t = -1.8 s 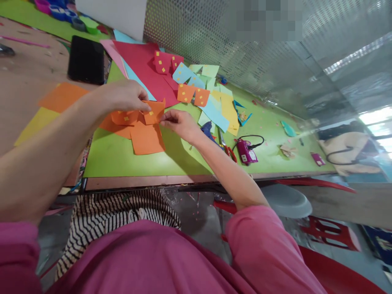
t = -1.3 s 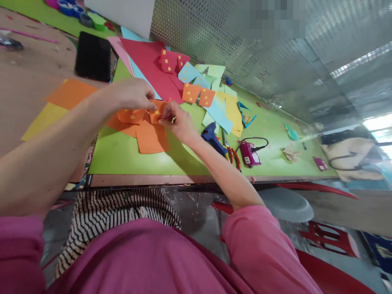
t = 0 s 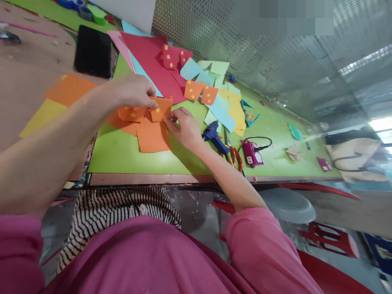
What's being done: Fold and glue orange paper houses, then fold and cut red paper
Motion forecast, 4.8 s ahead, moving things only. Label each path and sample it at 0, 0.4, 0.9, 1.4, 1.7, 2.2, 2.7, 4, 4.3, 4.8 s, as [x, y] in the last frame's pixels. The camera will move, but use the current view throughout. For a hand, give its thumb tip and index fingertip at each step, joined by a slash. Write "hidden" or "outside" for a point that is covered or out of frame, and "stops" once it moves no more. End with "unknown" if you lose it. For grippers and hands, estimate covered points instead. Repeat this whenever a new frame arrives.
folded orange paper house with yellow dots: [148, 112] [148, 112] [158, 88] [165, 93] [165, 93] [165, 96] [162, 97] [168, 107] stops
left hand: [154, 107]/[148, 106] [154, 107]/[148, 106] [162, 85]/[152, 87] [169, 87]/[160, 91] [168, 88]/[159, 90] [169, 90]/[158, 93] [166, 90]/[156, 92] [171, 101]/[162, 101] stops
right hand: [166, 120]/[166, 122] [165, 118]/[168, 119] [175, 111]/[173, 117] [180, 104]/[180, 111] [180, 103]/[180, 112] [176, 102]/[182, 115] [186, 117]/[183, 117] [184, 119]/[179, 118] stops

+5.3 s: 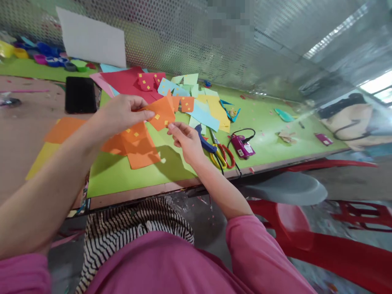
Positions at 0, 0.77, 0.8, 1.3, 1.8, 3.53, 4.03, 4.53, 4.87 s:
folded orange paper house with yellow dots: [151, 119] [159, 115] [158, 115] [156, 129] [156, 128] [187, 98] [178, 137] [175, 136] [180, 117]
right hand: [166, 122]/[168, 129] [167, 115]/[169, 129] [167, 116]/[168, 129] [172, 120]/[174, 131] [177, 118]/[177, 128] [195, 118]/[200, 128] [216, 88]/[216, 96] [173, 138]/[185, 139] [196, 117]/[197, 115]

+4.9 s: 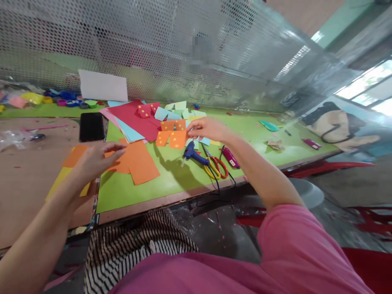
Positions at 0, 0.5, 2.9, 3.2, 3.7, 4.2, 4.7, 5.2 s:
folded orange paper house with yellow dots: [171, 137] [167, 115] stops
large red paper sheet: [137, 120] [137, 120] [142, 113] [146, 114] [141, 129] [127, 164] [125, 173] [118, 175]
narrow red paper strip: hidden hidden hidden hidden hidden [146, 168] [146, 168] [124, 171]
left hand: [124, 151]/[125, 149] [130, 155]/[129, 155] [138, 107]/[139, 106] [137, 107]/[140, 105] [123, 127]/[123, 129] [123, 205]/[132, 187] [115, 204]/[123, 195] [113, 211]/[120, 198]
right hand: [185, 136]/[186, 135] [184, 109]/[179, 109] [144, 180]/[125, 178] [165, 150]/[163, 147] [163, 146]/[163, 139] [164, 180]/[153, 182] [157, 172]/[158, 158] [153, 171]/[147, 168]

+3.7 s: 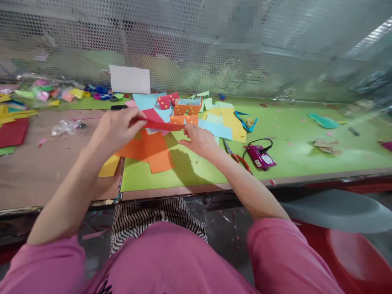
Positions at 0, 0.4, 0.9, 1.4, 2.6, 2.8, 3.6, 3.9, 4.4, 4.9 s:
large red paper sheet: [160, 124] [146, 156] [144, 163] [138, 164] [143, 161] [142, 160] [141, 154] [142, 161] [140, 157] [141, 154]
narrow red paper strip: hidden [163, 160] [163, 160] [144, 161] [216, 125] stops
blue hot glue gun: [211, 148] [211, 148] [211, 148] [211, 148] [237, 151] stops
left hand: [144, 122]/[144, 123] [141, 190]/[149, 176] [135, 188]/[142, 182] [133, 194]/[140, 184] [132, 198]/[145, 185] [135, 193]/[147, 179] [138, 182]/[139, 180] [139, 184]/[145, 177] [138, 172]/[132, 179] [135, 169]/[129, 173]
right hand: [181, 141]/[181, 134] [179, 173]/[168, 174] [173, 165]/[175, 152] [170, 164]/[165, 161] [236, 157]/[240, 158] [232, 157]/[240, 151] [183, 166]/[178, 163] [186, 166]/[181, 166] [190, 166]/[189, 167] [188, 168]/[192, 169]

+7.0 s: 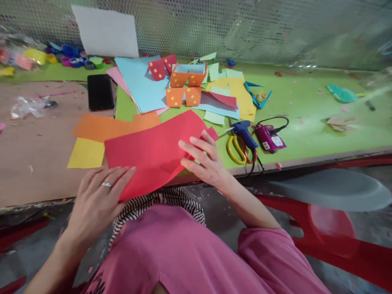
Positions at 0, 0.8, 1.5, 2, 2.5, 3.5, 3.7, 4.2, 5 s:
large red paper sheet: [158, 154] [171, 150] [169, 140] [168, 140] [168, 140] [164, 137] [163, 145] [145, 154] [143, 138]
left hand: [132, 188]/[136, 170] [137, 179]/[144, 172] [124, 172]/[122, 173] [128, 169]/[120, 172] [122, 164]/[118, 168] [141, 172]/[146, 158] [150, 176]/[160, 167] [123, 175]/[132, 163] [145, 149]/[136, 150]
right hand: [182, 160]/[177, 162] [186, 172]/[176, 170] [184, 151]/[191, 151] [184, 144]/[189, 148] [184, 143]/[190, 147] [172, 150]/[180, 154] [167, 178]/[172, 166] [198, 151]/[187, 151] [197, 144]/[200, 151]

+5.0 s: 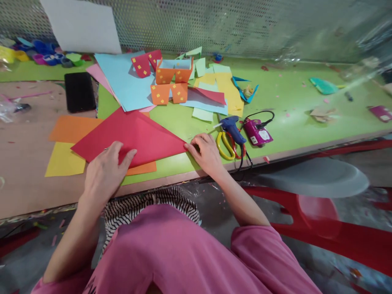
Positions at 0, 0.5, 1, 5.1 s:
large red paper sheet: [129, 139] [130, 138] [131, 139] [157, 131]
left hand: [131, 150]/[122, 152] [119, 153]/[111, 159] [119, 152]/[111, 157] [163, 164]/[182, 144]
right hand: [185, 142]/[189, 149] [187, 142]/[190, 148] [187, 143]/[191, 149] [189, 178]/[191, 165]

